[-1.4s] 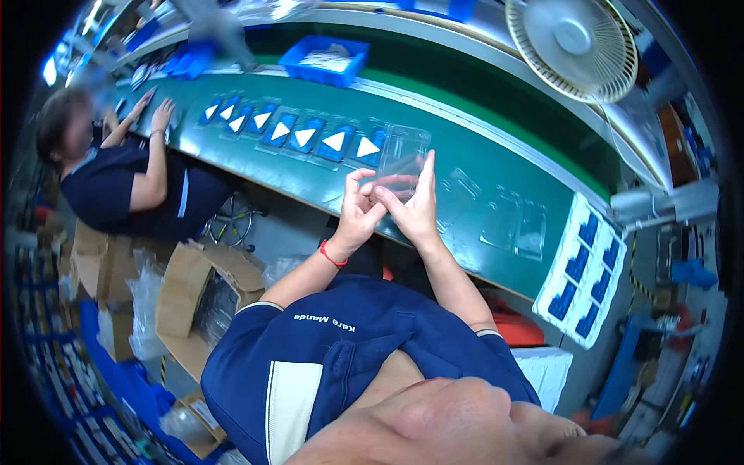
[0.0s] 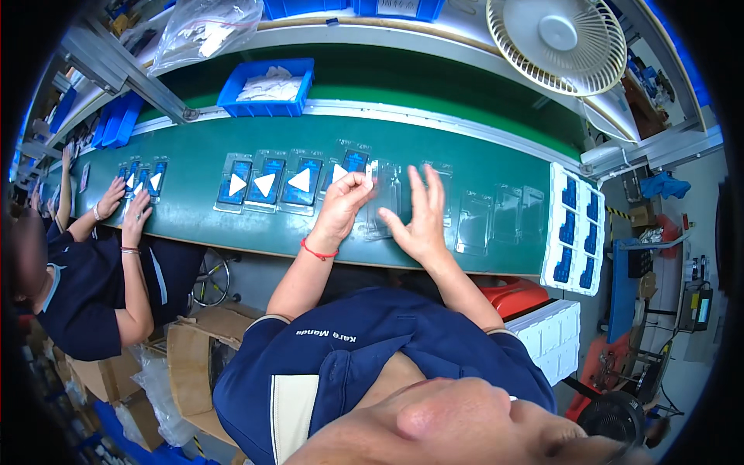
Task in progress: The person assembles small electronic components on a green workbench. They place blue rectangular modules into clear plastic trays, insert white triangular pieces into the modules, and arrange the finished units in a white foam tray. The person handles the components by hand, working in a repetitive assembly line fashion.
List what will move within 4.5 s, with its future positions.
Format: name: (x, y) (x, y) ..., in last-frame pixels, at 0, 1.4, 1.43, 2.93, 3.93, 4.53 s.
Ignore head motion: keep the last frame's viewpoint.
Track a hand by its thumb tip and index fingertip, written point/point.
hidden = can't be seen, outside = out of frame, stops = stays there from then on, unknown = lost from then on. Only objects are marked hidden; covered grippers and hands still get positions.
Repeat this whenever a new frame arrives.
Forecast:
clear plastic tray: (382, 200) (367, 191) stops
left hand: (369, 182)/(370, 184) (373, 230)/(365, 188) (372, 229)/(365, 188) (350, 211)/(347, 200) (347, 224)/(345, 216) (349, 227)/(349, 223)
right hand: (384, 211)/(415, 169) (581, 261)/(590, 261) (585, 272)/(592, 273) (584, 232)/(594, 233) (586, 200)/(596, 204) (579, 183)/(591, 183)

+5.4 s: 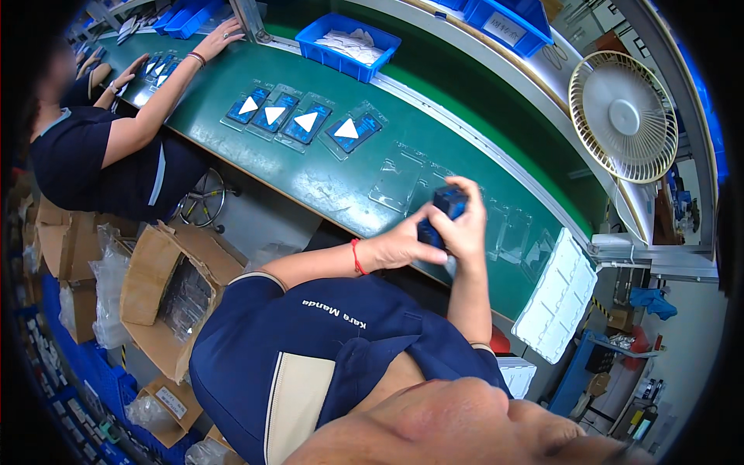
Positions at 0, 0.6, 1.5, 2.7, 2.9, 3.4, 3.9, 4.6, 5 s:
blue rectangular module: (442, 215) (409, 178) (343, 159) stops
blue rectangular module: hidden (365, 194) (377, 174) stops
blue rectangular module: hidden hidden (420, 208) hidden hidden (427, 179) stops
blue rectangular module: hidden hidden (406, 200) (453, 209) stops
blue rectangular module: hidden hidden (388, 188) (463, 219) (517, 233) (480, 218) stops
blue rectangular module: hidden hidden hidden (459, 211) (469, 215) (494, 235) (538, 247) (507, 228) (507, 228)
left hand: (442, 258)/(451, 211) (362, 207)/(374, 191) (404, 222)/(411, 205) (456, 233)/(460, 208) (458, 231)/(461, 209) (467, 247)/(477, 203) (456, 252)/(470, 217) (353, 53)/(369, 47) (354, 46)/(357, 43)
right hand: (430, 210)/(449, 180) (414, 172)/(432, 155) (419, 205)/(424, 194) (462, 228)/(468, 226) (522, 235)/(521, 237) (482, 236)/(489, 233) (523, 252)/(539, 246) (484, 229)/(515, 223) (485, 231)/(515, 224)

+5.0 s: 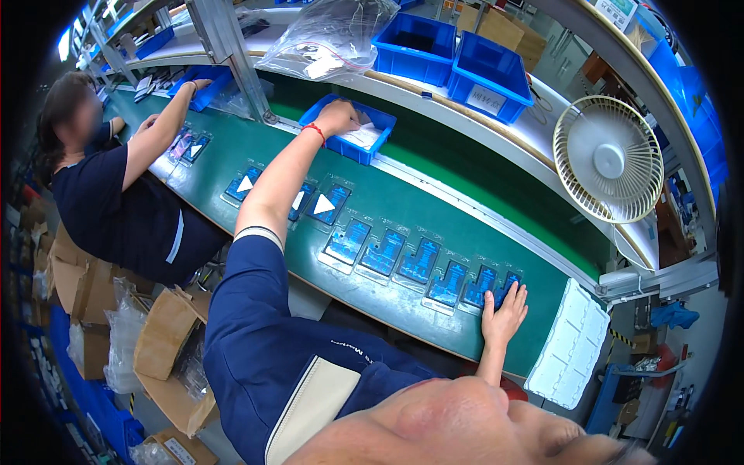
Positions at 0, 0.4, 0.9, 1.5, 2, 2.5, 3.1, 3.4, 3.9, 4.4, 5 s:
bunch of white triangular pieces: hidden (347, 109) (337, 99) (333, 215) (306, 227) (369, 247) (405, 256) (412, 260) (415, 265) (428, 273) hidden
white triangular piece: hidden hidden hidden hidden (363, 240) (368, 244) (376, 249) stops
white triangular piece: hidden hidden hidden hidden hidden (388, 254) hidden hidden hidden hidden (419, 266)
white triangular piece: hidden hidden hidden hidden hidden hidden (414, 270) (422, 275) (452, 277) stops
left hand: (354, 124)/(357, 120) (348, 103)/(343, 99) (333, 92)/(335, 90) (333, 217)/(337, 207) (301, 225)/(303, 216) (369, 243)/(373, 233) (409, 260)/(412, 250) (417, 266)/(419, 257) (419, 265)/(422, 258) (434, 276)/(438, 269) (403, 180)/(411, 173)

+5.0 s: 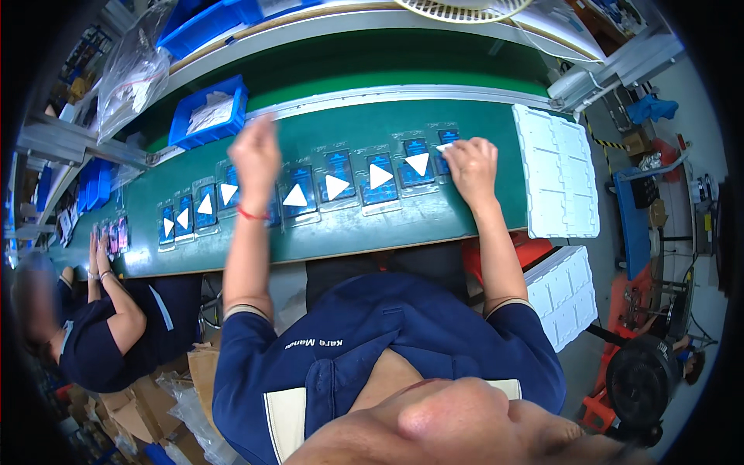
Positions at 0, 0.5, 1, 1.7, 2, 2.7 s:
white foam tray: (556, 173) (562, 174) (570, 300) (566, 297) (566, 297) hidden
clear plastic tray: (300, 195) (300, 195) (300, 195) (300, 195) (300, 195) (259, 195)
clear plastic tray: (337, 180) (337, 180) (337, 180) (337, 180) (337, 180) (292, 186)
clear plastic tray: (416, 165) (416, 165) (416, 165) (416, 165) (416, 165) (371, 177)
clear plastic tray: (448, 151) (448, 151) (448, 151) (448, 151) (448, 151) (409, 165)
blue rectangular module: (299, 192) (299, 192) (299, 192) (299, 192) (299, 192) (262, 193)
blue rectangular module: (337, 177) (337, 177) (337, 177) (337, 177) (337, 177) (291, 184)
blue rectangular module: (416, 163) (416, 163) (416, 163) (416, 163) (416, 163) (371, 177)
blue rectangular module: (448, 149) (448, 149) (448, 149) (448, 149) (448, 149) (409, 163)
white triangular piece: (295, 196) (295, 196) (295, 196) (295, 196) (295, 196) (254, 195)
white triangular piece: (335, 186) (335, 186) (335, 186) (335, 186) (335, 186) (288, 189)
white triangular piece: (417, 163) (417, 163) (417, 163) (417, 163) (417, 163) (371, 173)
white triangular piece: (445, 148) (445, 149) (445, 149) (445, 149) (445, 149) (407, 161)
left hand: (269, 123)/(272, 112) (223, 116)/(208, 99) (379, 211)/(372, 178) (377, 207)/(369, 179) (362, 203)/(331, 172) (277, 191)/(241, 186)
right hand: (446, 152)/(450, 146) (523, 182)/(529, 178) (554, 265)/(559, 268) (548, 219)/(564, 219) (450, 198)/(455, 149) (416, 197)/(410, 163)

